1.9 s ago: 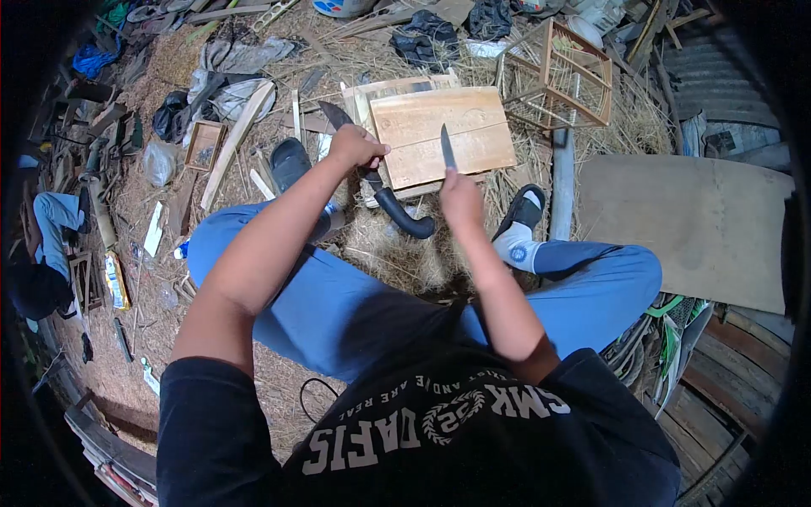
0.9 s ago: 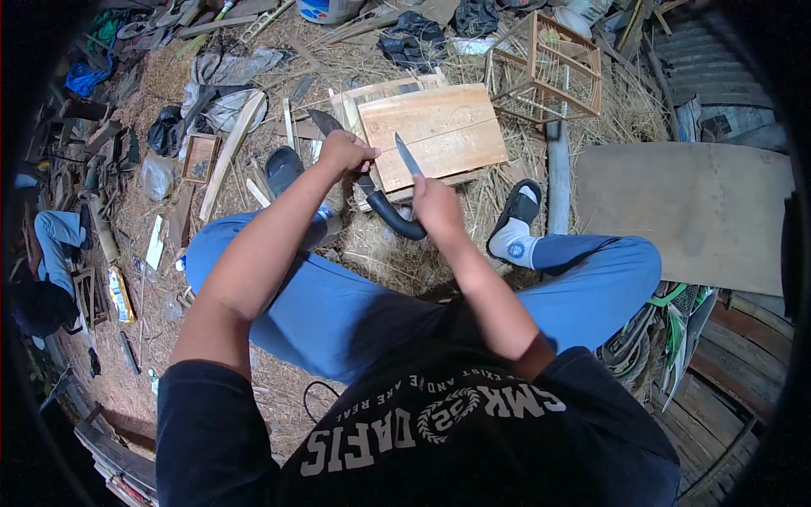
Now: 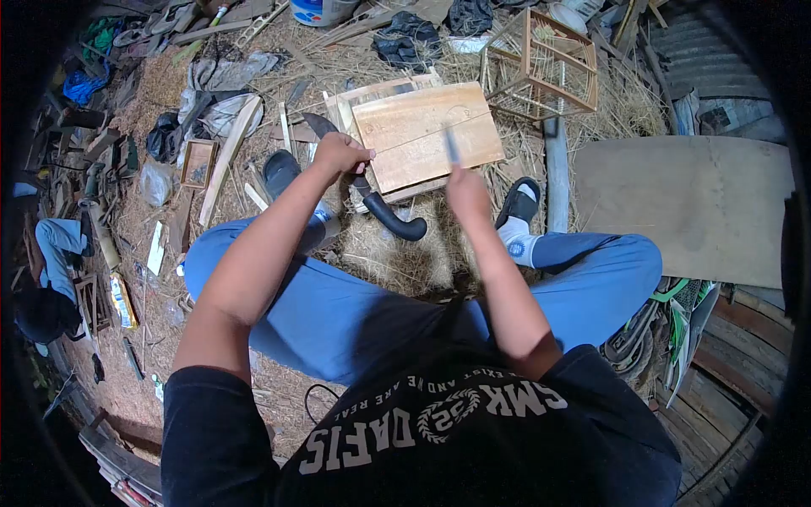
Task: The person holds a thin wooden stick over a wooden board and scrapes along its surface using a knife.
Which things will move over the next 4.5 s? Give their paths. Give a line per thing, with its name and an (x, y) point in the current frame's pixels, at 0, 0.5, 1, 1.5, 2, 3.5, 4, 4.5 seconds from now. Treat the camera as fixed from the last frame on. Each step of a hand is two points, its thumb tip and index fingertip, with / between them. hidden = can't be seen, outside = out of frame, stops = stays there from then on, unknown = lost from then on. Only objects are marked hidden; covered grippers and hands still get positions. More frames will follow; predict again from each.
small knife: (452, 150) (514, 137) (388, 162) (387, 163) (402, 158) (442, 156) (475, 142) (491, 137)
thin wooden stick: (431, 132) (431, 134) (434, 146) (432, 145) (436, 145) stops
left hand: (374, 153)/(364, 161) (374, 158)/(362, 163) (378, 171)/(366, 178) stops
right hand: (454, 163)/(452, 183) (519, 149)/(517, 164) (408, 190)/(399, 168) (402, 184)/(400, 167) (416, 180)/(415, 167) (458, 178)/(455, 165) (483, 164)/(483, 155) (498, 161)/(497, 148)

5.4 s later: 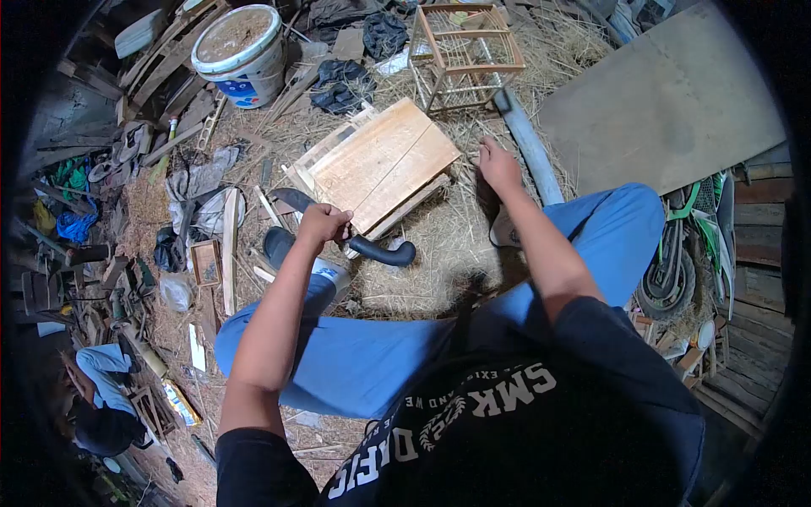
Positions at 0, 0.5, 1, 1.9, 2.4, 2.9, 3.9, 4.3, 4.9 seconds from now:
small knife: (483, 134) (381, 186) (379, 186) (376, 190) (373, 199) (369, 200) (380, 187) (375, 202) (411, 163)
right hand: (481, 147)/(479, 142) (403, 206)/(393, 193) (404, 201)/(395, 188) (403, 207)/(392, 192) (397, 212)/(385, 203) (394, 215)/(385, 202) (404, 203)/(395, 192) (408, 205)/(397, 193) (432, 177)/(420, 165)

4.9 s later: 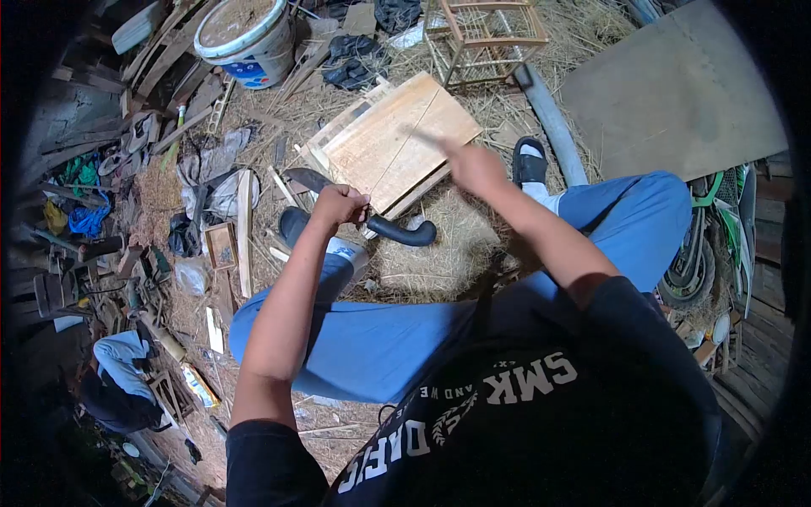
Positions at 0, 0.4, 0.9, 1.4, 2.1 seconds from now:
small knife: (430, 139) (429, 135) (429, 131) (448, 107) outside
thin wooden stick: (404, 143) (405, 143) (404, 144) (405, 147) (440, 126)
left hand: (370, 197)/(363, 205) (369, 197)/(360, 206) (368, 197)/(359, 206) (369, 197)/(361, 206) (391, 234)/(391, 227)
right hand: (452, 155)/(440, 142) (451, 148)/(446, 140) (461, 138)/(448, 130) (469, 119)/(465, 111) (488, 15)/(483, 27)

